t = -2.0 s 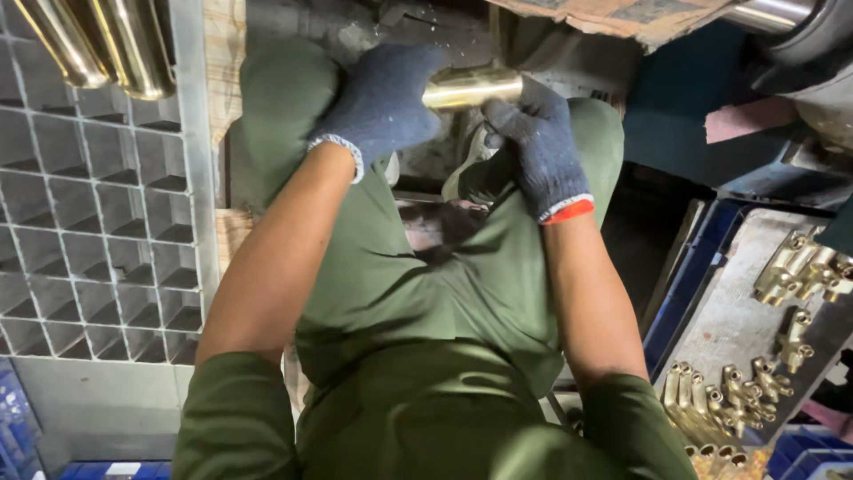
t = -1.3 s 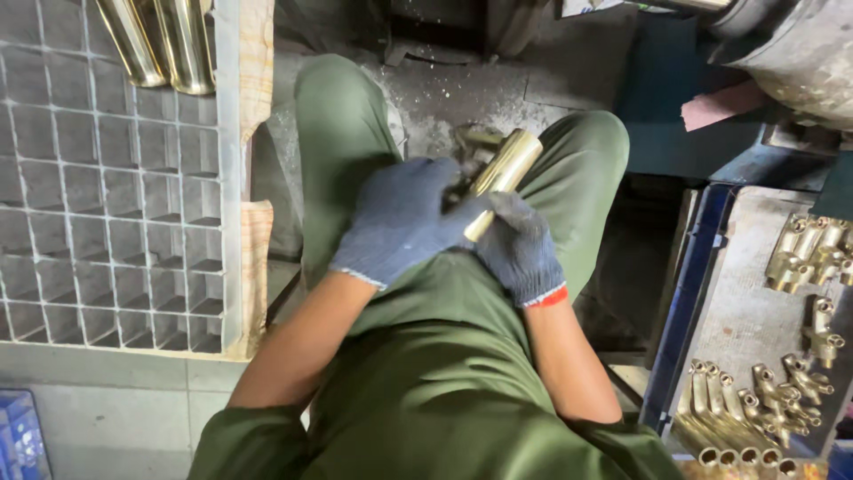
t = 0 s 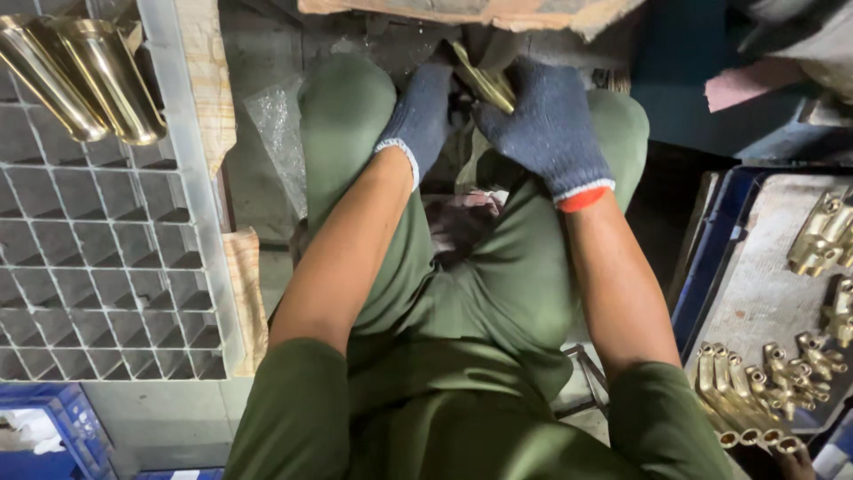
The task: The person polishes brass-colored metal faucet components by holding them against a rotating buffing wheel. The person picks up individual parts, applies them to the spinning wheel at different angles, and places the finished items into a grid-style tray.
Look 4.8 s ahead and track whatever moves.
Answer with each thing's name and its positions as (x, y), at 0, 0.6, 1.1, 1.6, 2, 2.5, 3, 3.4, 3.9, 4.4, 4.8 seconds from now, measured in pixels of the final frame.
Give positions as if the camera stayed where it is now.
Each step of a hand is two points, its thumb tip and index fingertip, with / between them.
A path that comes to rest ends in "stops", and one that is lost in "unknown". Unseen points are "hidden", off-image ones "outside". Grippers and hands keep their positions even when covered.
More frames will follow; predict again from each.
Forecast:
brass faucet body with spout: (488, 87) (502, 232) (490, 282) (492, 260) (489, 157) (474, 145) (480, 162) (485, 182) (479, 271) (509, 136) (497, 118)
left hand: (451, 54)/(463, 67) (454, 214)/(470, 206) (490, 180)/(506, 159) (481, 151)/(494, 149) (488, 86)/(496, 93) (479, 56)/(477, 82) (467, 70)/(472, 83) (465, 82)/(473, 94) (476, 166)/(492, 156) (476, 55)/(498, 69) (477, 45)/(491, 50)
right hand: (478, 111)/(496, 77) (516, 263)/(529, 220) (510, 302)/(519, 264) (512, 275)/(521, 233) (497, 186)/(503, 146) (491, 178)/(487, 137) (498, 195)/(490, 159) (499, 216)/(487, 176) (503, 291)/(489, 244) (540, 149)/(538, 111) (526, 134)/(523, 90)

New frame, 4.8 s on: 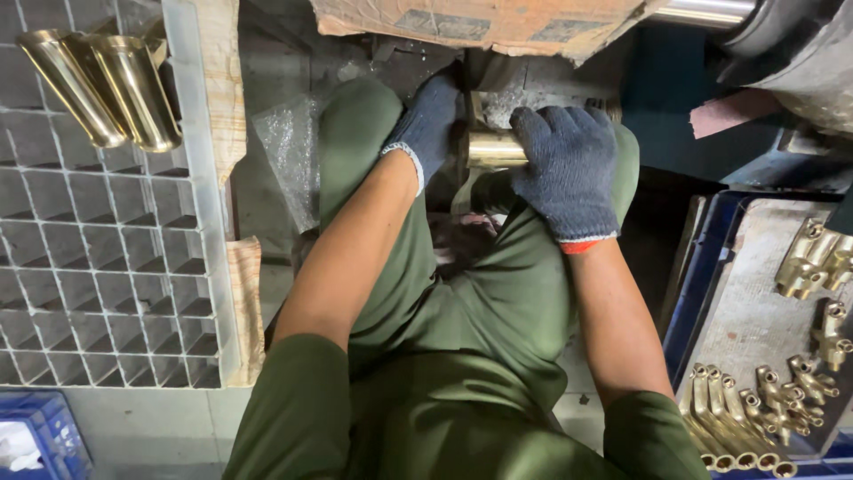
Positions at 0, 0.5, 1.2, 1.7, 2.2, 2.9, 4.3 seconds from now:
brass faucet body with spout: (494, 148) (497, 141) (486, 137) (494, 273) (501, 235) (484, 148) (478, 159)
left hand: (476, 79)/(490, 83) (469, 92)/(480, 81) (459, 103)/(470, 99) (454, 157)/(477, 158) (457, 144)/(462, 147) (454, 97)/(466, 102) (458, 87)/(480, 98)
right hand: (522, 165)/(519, 125) (523, 153)/(522, 115) (512, 141)/(512, 107) (520, 282)/(531, 241) (524, 248)/(529, 212) (510, 156)/(510, 129) (457, 191)/(461, 164)

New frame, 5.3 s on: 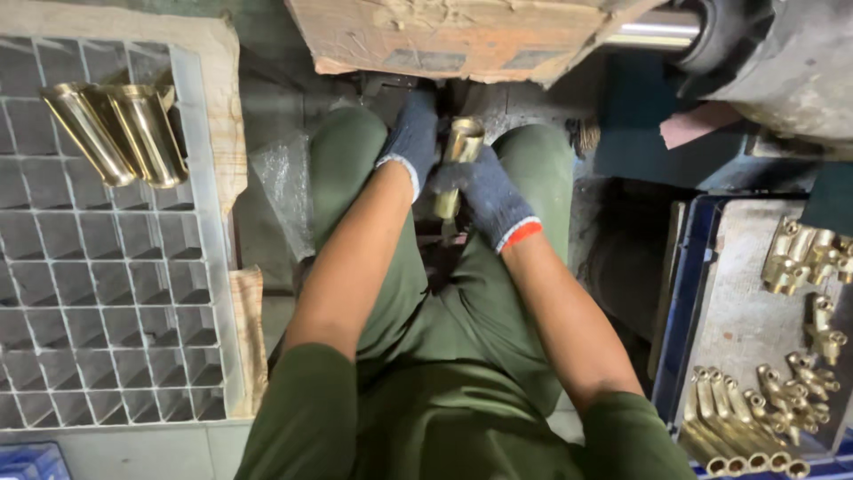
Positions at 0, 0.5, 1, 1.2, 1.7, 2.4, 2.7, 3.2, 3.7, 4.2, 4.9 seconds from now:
brass faucet body with spout: (460, 153) (462, 159) (483, 233) (495, 267) (473, 163) (473, 156) (472, 155) (469, 146) (477, 220) (477, 159) (480, 171)
left hand: (430, 81)/(450, 89) (436, 81)/(453, 91) (419, 146)/(460, 145) (432, 177)/(467, 177) (437, 93)/(459, 114) (432, 78)/(461, 85) (440, 86)/(453, 96) (436, 82)/(460, 81) (433, 164)/(443, 149) (440, 81)/(473, 108) (433, 86)/(460, 121)
right hand: (441, 175)/(445, 148) (436, 181)/(436, 156) (458, 269)/(470, 240) (460, 302)/(470, 271) (454, 193)/(469, 169) (452, 186)/(460, 162) (449, 183)/(449, 145) (451, 166)/(452, 136) (458, 260)/(458, 232) (455, 195)/(454, 170) (450, 204)/(448, 181)

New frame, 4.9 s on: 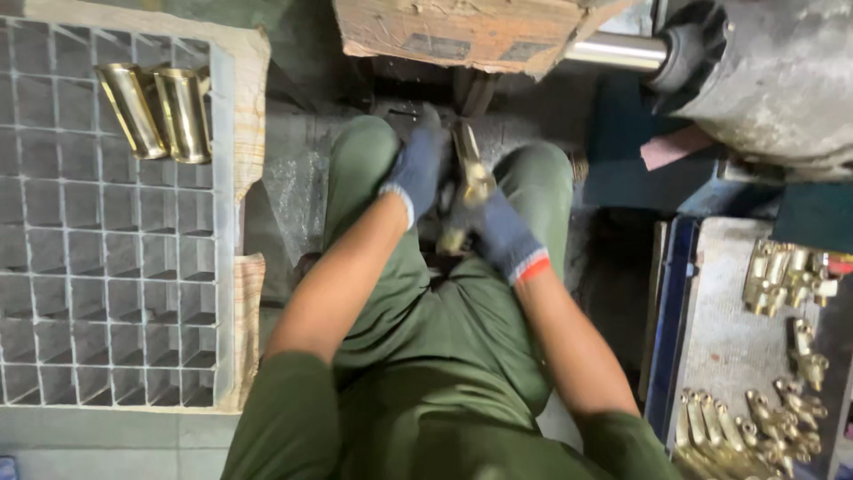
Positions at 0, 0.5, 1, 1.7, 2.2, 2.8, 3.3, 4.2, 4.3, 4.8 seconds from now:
brass faucet body with spout: (475, 183) (469, 186) (493, 233) (511, 238) (492, 247) (475, 208) (469, 179) (478, 126) (478, 131) (485, 123)
left hand: (427, 110)/(453, 141) (435, 108)/(465, 134) (406, 167)/(451, 170) (471, 275)/(478, 231) (468, 191)/(471, 189) (434, 136)/(443, 129) (427, 84)/(462, 113) (362, 129)/(386, 127) (365, 134)/(389, 131) (369, 121)/(400, 124)
right hand: (448, 214)/(445, 193) (442, 217)/(445, 196) (465, 277)/(472, 243) (494, 259)/(488, 233) (483, 256)/(474, 236) (473, 204)/(462, 204) (471, 174)/(456, 176) (471, 153)/(485, 125) (473, 154)/(488, 130) (468, 147)/(475, 134)

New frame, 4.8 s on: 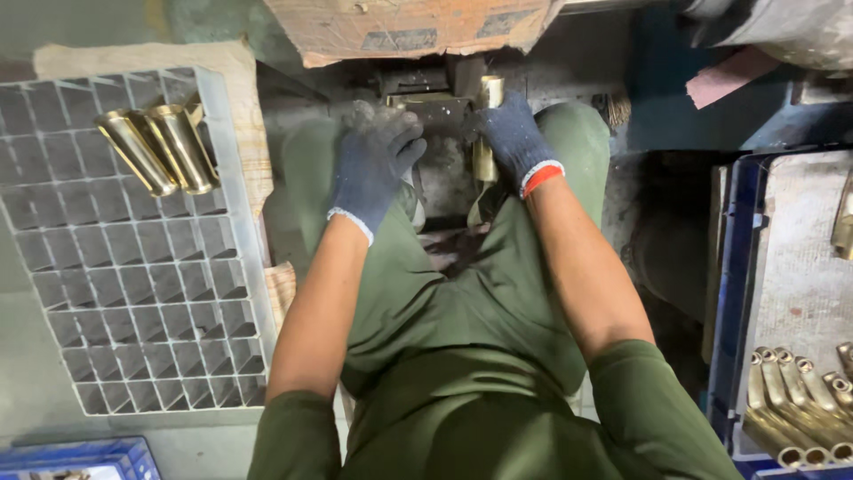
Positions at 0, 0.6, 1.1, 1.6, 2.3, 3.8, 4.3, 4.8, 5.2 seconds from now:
brass faucet body with spout: (482, 99) (481, 110) (485, 98) (496, 235) (467, 280) (483, 230) (461, 101) (448, 105) (450, 157)
left hand: (361, 113)/(394, 112) (354, 136)/(387, 130) (372, 114)/(404, 110) (367, 186)/(400, 169) (378, 243)/(400, 217) (441, 251)/(446, 266) (449, 117)/(444, 133) (447, 132)/(441, 136) (425, 181)/(426, 190)
right hand: (468, 127)/(474, 112) (476, 143)/(487, 113) (477, 124)/(476, 107) (498, 271)/(474, 229) (477, 316)/(487, 272) (547, 207)/(525, 185) (494, 73)/(481, 87) (481, 67)/(455, 68) (492, 117)/(474, 127)

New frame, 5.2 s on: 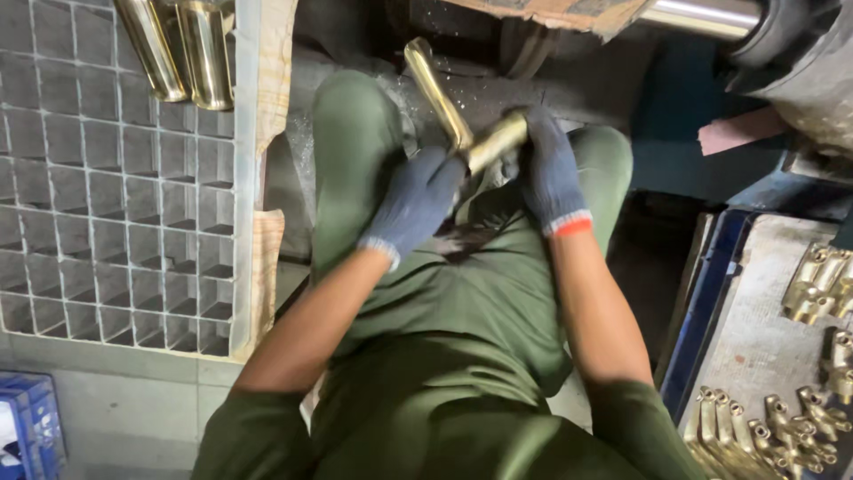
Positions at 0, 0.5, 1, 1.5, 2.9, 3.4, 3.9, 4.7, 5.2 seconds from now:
brass faucet body with spout: (484, 145) (510, 231) (528, 132) (526, 112) (512, 116) (510, 110) (506, 211) (469, 120) (474, 115)
left hand: (455, 163)/(452, 173) (454, 243)/(456, 244) (469, 121)/(477, 121) (468, 116)/(469, 117) (461, 106)/(459, 119) (462, 126)/(467, 135) (462, 192)/(474, 194) (413, 128)/(424, 124) (424, 119)/(434, 124)
right hand: (534, 115)/(512, 121) (581, 241)/(587, 194) (571, 177)/(587, 124) (577, 117)/(563, 95) (555, 122)/(547, 103) (566, 102)/(548, 138) (553, 246)/(569, 191) (528, 118)/(517, 126) (534, 117)/(519, 122)

